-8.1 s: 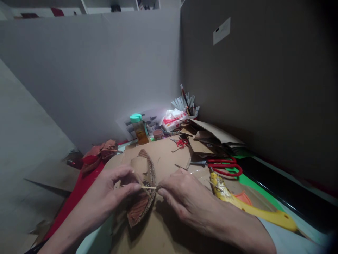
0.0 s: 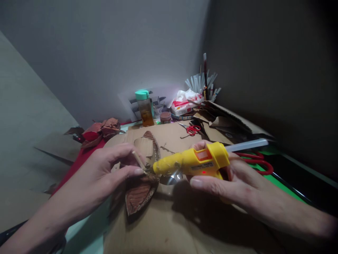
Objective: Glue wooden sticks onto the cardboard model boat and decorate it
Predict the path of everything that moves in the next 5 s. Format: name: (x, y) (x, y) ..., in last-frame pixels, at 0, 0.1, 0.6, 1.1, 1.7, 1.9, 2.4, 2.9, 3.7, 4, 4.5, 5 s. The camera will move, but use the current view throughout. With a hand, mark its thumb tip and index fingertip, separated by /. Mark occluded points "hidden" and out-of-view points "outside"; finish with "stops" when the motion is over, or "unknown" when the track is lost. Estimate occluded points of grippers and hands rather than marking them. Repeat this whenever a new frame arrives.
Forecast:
yellow hot glue gun: (201, 161) (201, 160) (208, 154) (215, 148) (228, 175) (227, 173) (204, 174) (239, 181) stops
left hand: (144, 167)/(142, 174) (143, 166)/(142, 173) (144, 165)/(142, 172) (145, 165)/(141, 173) (144, 164)/(141, 174) (143, 163)/(140, 173) (144, 166)/(142, 172) (145, 167)/(143, 171) (144, 166)/(142, 173) (142, 166)/(140, 171) (128, 160)/(132, 163) (97, 134)/(99, 135)

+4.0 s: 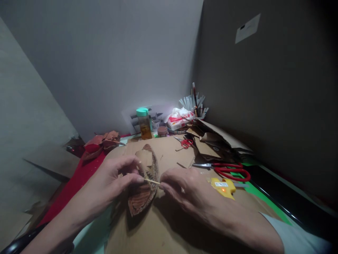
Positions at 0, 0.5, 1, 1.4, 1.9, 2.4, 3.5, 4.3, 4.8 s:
cardboard model boat: (145, 179) (145, 179) (145, 179) (145, 179) (145, 179) (145, 179) (140, 176) (150, 188) (154, 194)
thin wooden stick oar: (149, 181) (146, 179) (145, 177) (148, 178) (150, 180) (151, 180) (146, 175) (153, 195) (156, 199)
left hand: (144, 175)/(142, 179) (134, 169)/(137, 172) (112, 148)/(112, 149) (147, 174)/(152, 155) (144, 173)/(151, 159) (146, 172)/(154, 159) (144, 186)/(136, 178) (151, 204)/(141, 182) (154, 209)/(146, 186)
right hand: (164, 185)/(168, 197) (164, 187)/(164, 198) (165, 184)/(169, 198) (165, 183)/(169, 197) (163, 183)/(164, 194) (165, 185)/(170, 198) (169, 187)/(166, 184) (179, 178)/(170, 173) (177, 184)/(168, 174)

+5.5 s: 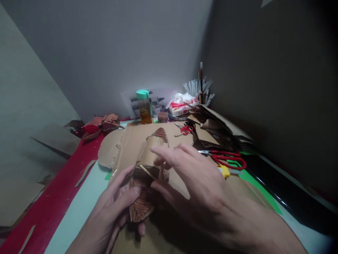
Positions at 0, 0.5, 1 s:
left hand: (137, 182)/(136, 167) (140, 182)/(138, 165) (149, 188)/(142, 165)
right hand: (158, 178)/(152, 157) (168, 177)/(158, 181) (163, 182)/(152, 176)

